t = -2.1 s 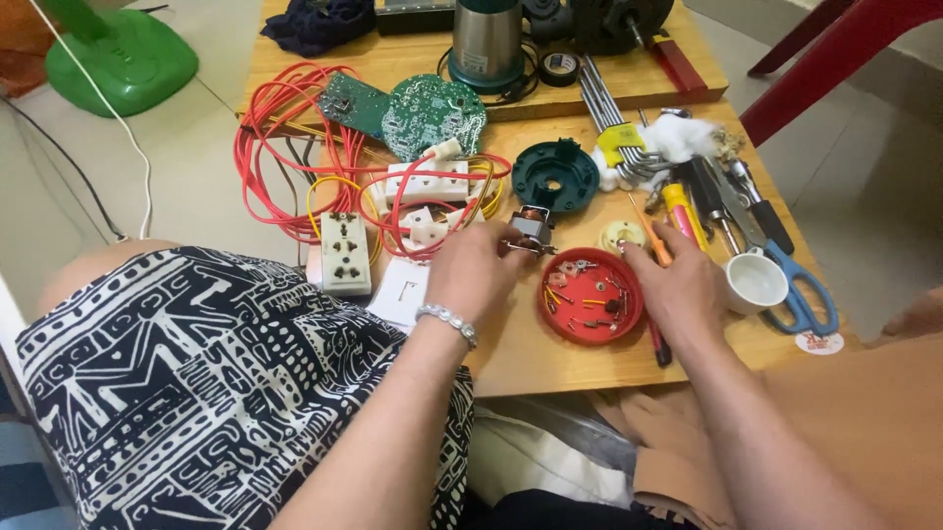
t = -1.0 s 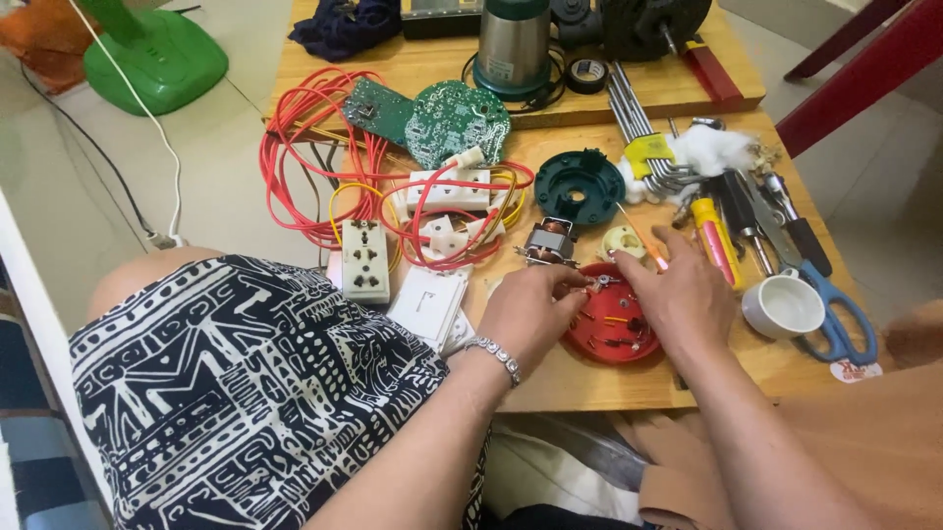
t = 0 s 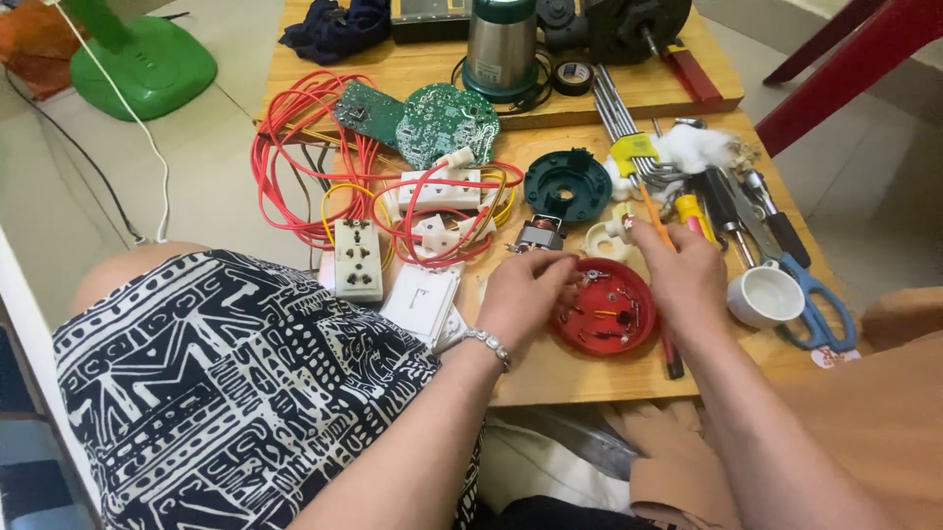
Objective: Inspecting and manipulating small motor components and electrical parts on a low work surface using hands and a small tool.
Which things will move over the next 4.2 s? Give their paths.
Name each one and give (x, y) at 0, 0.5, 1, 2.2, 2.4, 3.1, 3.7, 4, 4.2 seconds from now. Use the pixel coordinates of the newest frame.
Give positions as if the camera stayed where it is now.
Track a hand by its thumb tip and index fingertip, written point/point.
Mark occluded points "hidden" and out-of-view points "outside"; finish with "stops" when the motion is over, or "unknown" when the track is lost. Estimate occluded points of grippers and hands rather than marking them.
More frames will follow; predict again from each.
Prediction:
small orange screwdriver: (654, 216) (615, 259) (638, 248) (550, 273) (537, 286) (606, 269) (591, 280) (582, 278) (605, 274)
round cream plastic socket insert: (626, 221) (573, 275) (516, 237) (459, 209) (457, 209) (557, 244) (559, 259) (543, 254) (521, 247)
cream plastic cap with centre hole: (604, 241) (604, 241) (604, 241) (501, 288) (499, 289) hidden hidden hidden hidden
left hand: (581, 268)/(580, 263) (554, 240)/(560, 255) (495, 213)/(500, 223) (435, 193)/(451, 201) (431, 193)/(449, 201) (526, 220)/(534, 215) (559, 251)/(538, 233) (549, 253)/(534, 229) (527, 241)/(506, 226)
right hand: (630, 223)/(655, 234) (582, 272)/(599, 267) (649, 270)/(636, 252) (544, 305)/(548, 293) (533, 315)/(533, 290) (638, 301)/(618, 272) (612, 302)/(596, 283) (607, 304)/(593, 291) (624, 297)/(615, 288)

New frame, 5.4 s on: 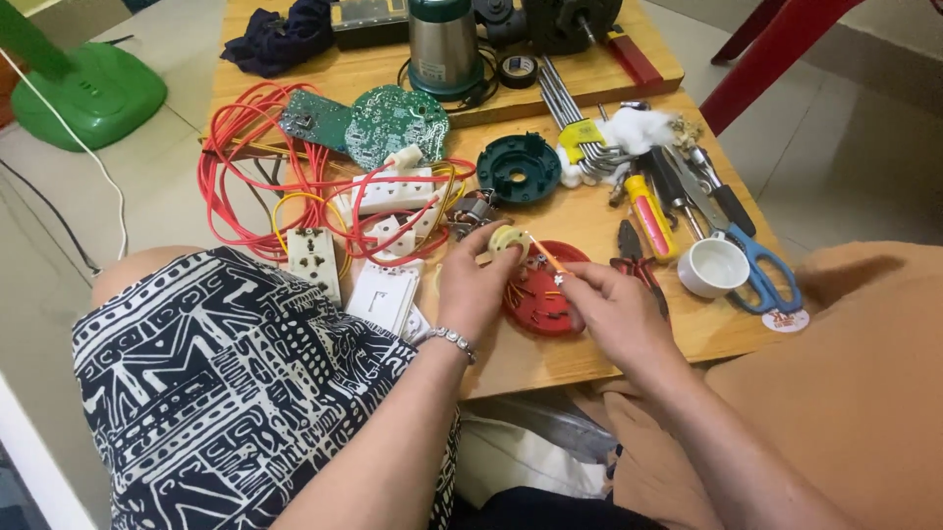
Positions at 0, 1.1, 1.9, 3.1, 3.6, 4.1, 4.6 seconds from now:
small orange screwdriver: (551, 261) (556, 266) (569, 277) (558, 269) (569, 276) (562, 271) (573, 276)
right hand: (565, 284)/(554, 279) (570, 284)/(557, 281) (575, 292)/(564, 275) (576, 284)/(567, 270) (589, 279)/(572, 278) (582, 286)/(571, 282) (564, 301)/(571, 280)

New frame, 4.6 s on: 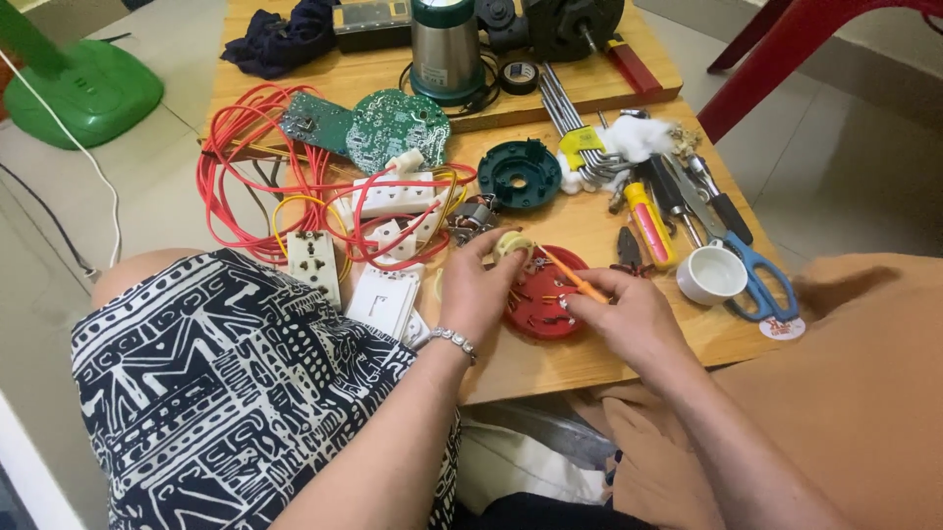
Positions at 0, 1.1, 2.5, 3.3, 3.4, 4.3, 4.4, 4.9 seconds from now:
small orange screwdriver: (573, 278) (588, 283) (558, 270) (560, 276) (563, 281) (563, 295) (566, 298) (550, 289)
round cream plastic socket insert: (513, 246) (491, 236) (480, 242) (487, 246) (487, 247) (492, 250) (497, 253) (479, 242)
left hand: (523, 261)/(515, 233) (494, 233)/(472, 228) (494, 243)/(474, 231) (500, 249)/(481, 237) (499, 249)/(480, 238) (499, 245)/(488, 235) (513, 249)/(503, 242) (491, 242)/(479, 225)
right hand: (564, 303)/(571, 282) (566, 282)/(557, 283) (566, 295)/(563, 269) (569, 299)/(571, 276) (579, 303)/(576, 282) (586, 313)/(576, 291) (592, 314)/(580, 294) (567, 308)/(559, 287)

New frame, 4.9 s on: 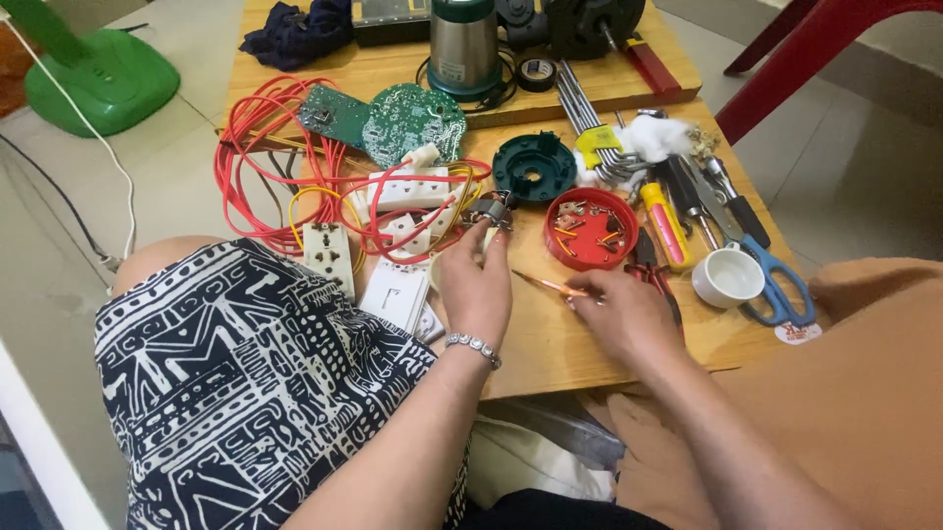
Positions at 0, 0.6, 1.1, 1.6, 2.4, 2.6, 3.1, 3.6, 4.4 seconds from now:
small orange screwdriver: (560, 289) (574, 285) (580, 296) (585, 282) (586, 283) (585, 279) (580, 291) (576, 274) (575, 273)
round cream plastic socket insert: (491, 240) (509, 255) (513, 257) (500, 253) (519, 254) (523, 254) (517, 234) (525, 236) (517, 247)
left hand: (503, 240)/(491, 223) (517, 244)/(511, 237) (508, 248)/(509, 238) (505, 250)/(496, 231) (553, 286)/(558, 259) (534, 258)/(535, 243) (494, 234)/(499, 226) (498, 237)/(514, 222) (537, 254)/(520, 222)
right hand: (577, 308)/(569, 287) (592, 303)/(583, 287) (603, 309)/(594, 293) (608, 301)/(599, 285) (605, 301)/(602, 288) (605, 299)/(604, 283) (600, 307)/(594, 291) (589, 295)/(590, 284) (601, 290)/(597, 275)

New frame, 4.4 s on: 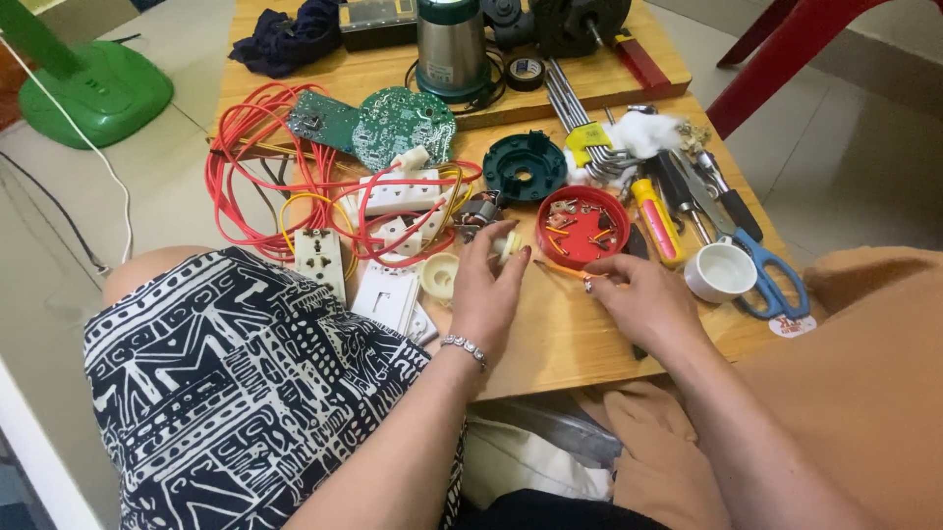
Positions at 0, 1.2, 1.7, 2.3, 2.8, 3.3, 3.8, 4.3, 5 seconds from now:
left hand: (531, 253)/(514, 221) (511, 254)/(507, 241) (506, 252)/(502, 237) (518, 259)/(510, 239) (522, 267)/(517, 237) (522, 269)/(514, 242) (525, 275)/(519, 246) stops
right hand: (596, 288)/(592, 273) (586, 270)/(584, 279) (580, 274)/(581, 288) (573, 271)/(583, 305) (574, 269)/(565, 287) (575, 283)/(569, 297) (573, 290)/(563, 282) stops

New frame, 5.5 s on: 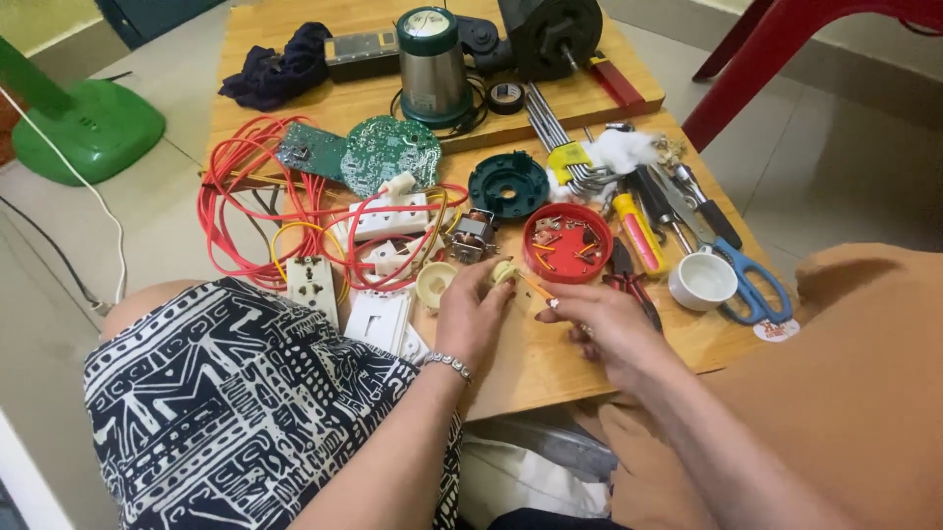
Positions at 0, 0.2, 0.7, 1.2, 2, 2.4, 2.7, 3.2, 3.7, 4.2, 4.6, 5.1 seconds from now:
small orange screwdriver: (541, 291) (531, 277) (549, 288) (541, 287) (531, 279) (545, 289) (539, 284) (546, 285) (542, 285) (549, 290) (555, 297) (559, 300)
right hand: (555, 309)/(551, 287) (556, 310)/(534, 285) (560, 312)/(554, 287) (553, 309)/(550, 285) (551, 311)/(539, 288) (554, 314)/(548, 283) (552, 306)/(553, 294) (555, 312)/(557, 289) (553, 305)/(562, 292) (561, 317)/(558, 291) (559, 323)/(559, 300) (563, 323)/(566, 303)

